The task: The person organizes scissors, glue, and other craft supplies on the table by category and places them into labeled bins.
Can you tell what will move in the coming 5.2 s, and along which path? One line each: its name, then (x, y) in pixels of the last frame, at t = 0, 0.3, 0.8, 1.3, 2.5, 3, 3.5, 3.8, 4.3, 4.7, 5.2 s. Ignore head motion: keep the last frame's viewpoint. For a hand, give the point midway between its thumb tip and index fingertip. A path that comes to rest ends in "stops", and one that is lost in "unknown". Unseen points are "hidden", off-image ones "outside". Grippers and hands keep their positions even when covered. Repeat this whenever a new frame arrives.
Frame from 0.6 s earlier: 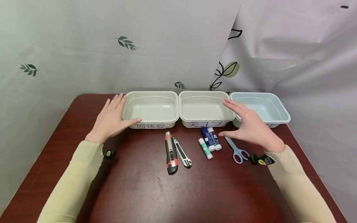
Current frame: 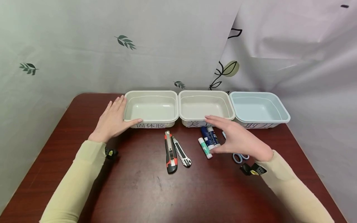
green and white glue stick: (205, 148) (205, 148) (205, 149) (204, 148) (200, 139) (196, 131) (193, 121) (190, 115) (181, 102) (172, 93) (171, 102)
right hand: (206, 136) (202, 144) (202, 149) (203, 149) (197, 139) (193, 131) (190, 121) (187, 114) (178, 102) (168, 93) (167, 98)

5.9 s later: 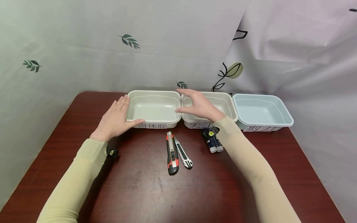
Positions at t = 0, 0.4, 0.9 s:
right hand: (173, 99) (180, 99) (189, 104)

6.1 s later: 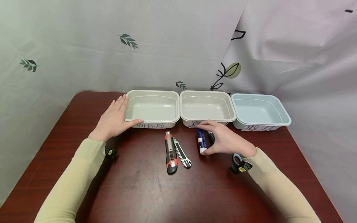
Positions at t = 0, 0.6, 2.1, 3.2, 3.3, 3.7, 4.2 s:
blue glue stick with blue cap: (201, 141) (196, 129) (174, 99) (137, 111) stops
right hand: (197, 140) (192, 129) (169, 98) (173, 99) (174, 100) (180, 101) (187, 103)

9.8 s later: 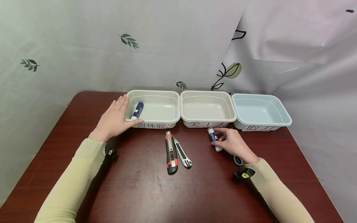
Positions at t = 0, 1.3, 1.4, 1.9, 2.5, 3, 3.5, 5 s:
blue glue stick with white cap: (215, 139) (208, 139) (207, 138) (202, 134) (196, 120) (189, 103) (182, 95) (170, 113)
right hand: (211, 138) (204, 137) (203, 136) (198, 132) (192, 116) (186, 99) (178, 90) (173, 94)

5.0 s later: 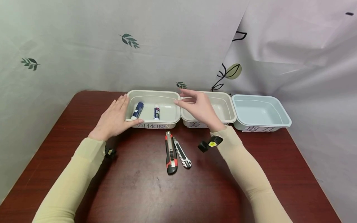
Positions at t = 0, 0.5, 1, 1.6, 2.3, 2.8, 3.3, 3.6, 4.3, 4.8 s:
silver and black utility knife: (181, 153) (181, 153) (181, 153) (181, 153) (181, 153) (181, 153) (181, 153) (182, 153) (184, 151) (187, 148)
right hand: (174, 95) (185, 96) (196, 98) (202, 106) (200, 120) (189, 138) (181, 155) (178, 155) (180, 152) (183, 150)

